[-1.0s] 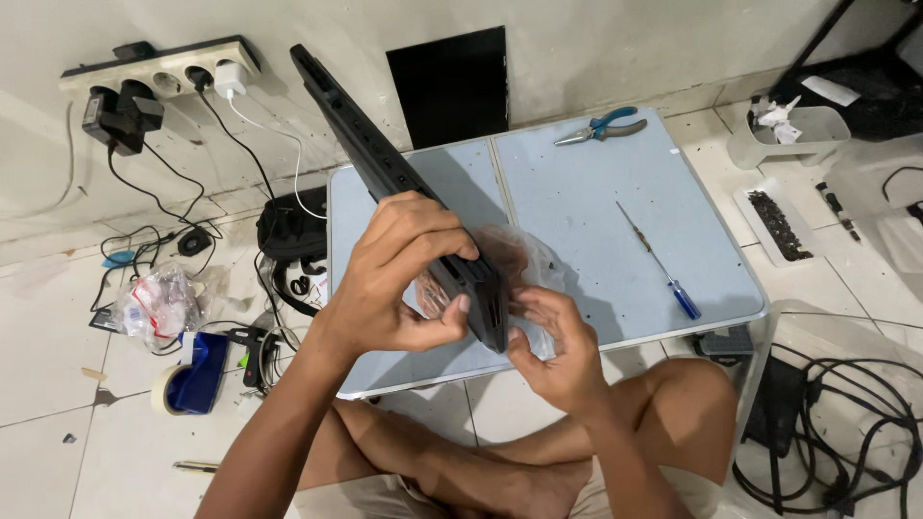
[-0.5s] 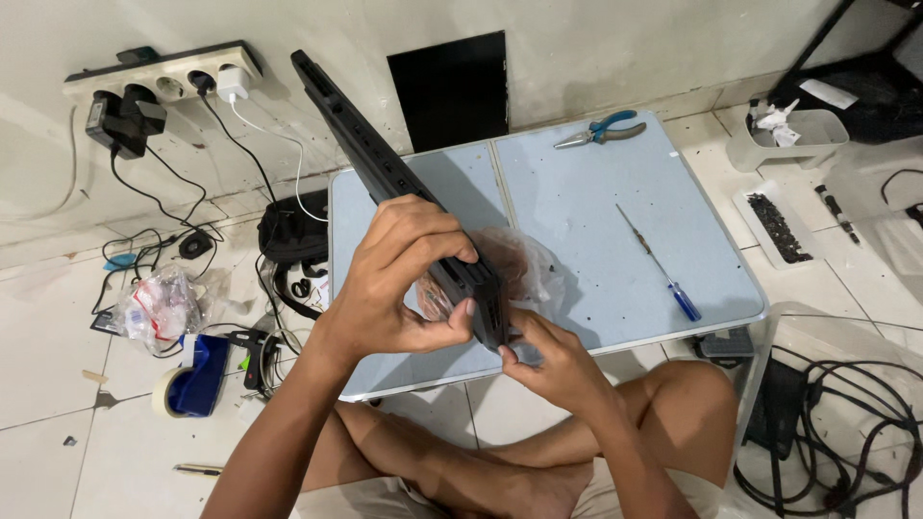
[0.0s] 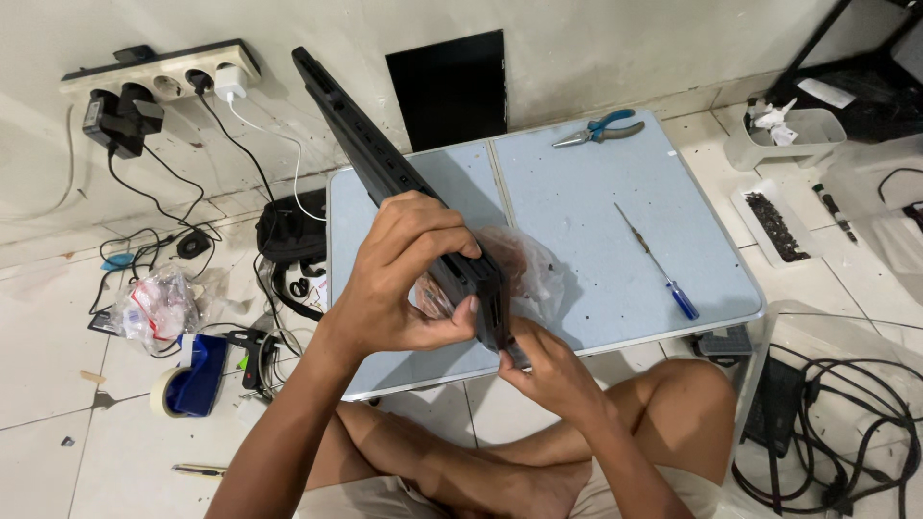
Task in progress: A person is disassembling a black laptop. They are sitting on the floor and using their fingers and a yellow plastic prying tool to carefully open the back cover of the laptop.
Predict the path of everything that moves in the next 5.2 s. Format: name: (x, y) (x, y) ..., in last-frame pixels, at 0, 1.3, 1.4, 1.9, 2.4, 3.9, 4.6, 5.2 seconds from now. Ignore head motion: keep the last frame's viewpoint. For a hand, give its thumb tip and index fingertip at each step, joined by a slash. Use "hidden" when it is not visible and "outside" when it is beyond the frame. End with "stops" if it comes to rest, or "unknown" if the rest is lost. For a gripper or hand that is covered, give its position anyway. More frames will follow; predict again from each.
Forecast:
black laptop: (399, 190) (396, 183) (394, 183) (393, 178) (388, 177) (386, 176) (397, 173) (397, 172)
left hand: (482, 296)/(473, 260) (480, 273)/(480, 251) (475, 268)/(478, 250) (474, 259)/(477, 248) (465, 258)/(471, 247) (472, 307)/(467, 243) (474, 293)/(480, 243) (460, 286)/(478, 242)
right hand: (508, 363)/(502, 329) (507, 343)/(516, 342) (504, 341)/(513, 341) (495, 335)/(514, 339) (493, 330)/(509, 331) (479, 319)/(499, 323) (478, 312)/(500, 317) (478, 311)/(498, 321)

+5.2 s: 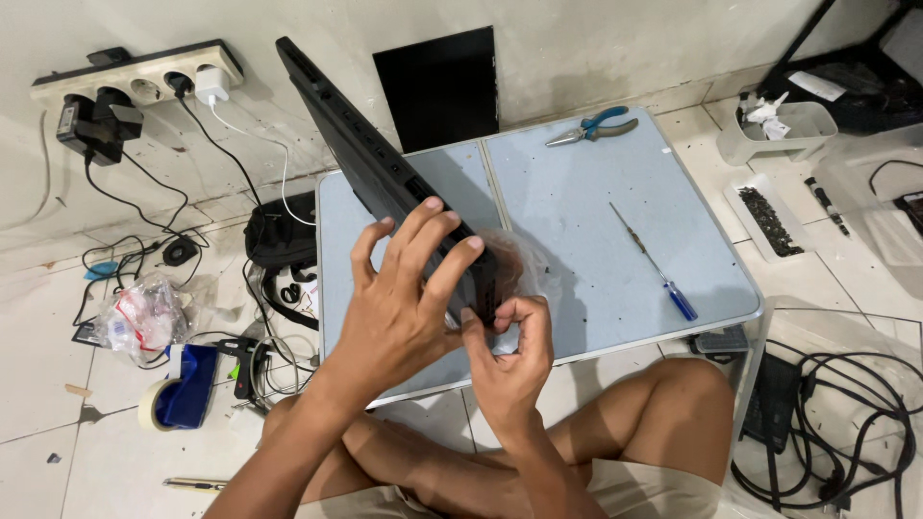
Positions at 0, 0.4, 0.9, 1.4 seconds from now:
left hand: (458, 296)/(477, 251) (479, 295)/(479, 249) (454, 292)/(479, 244) (452, 288)/(478, 250)

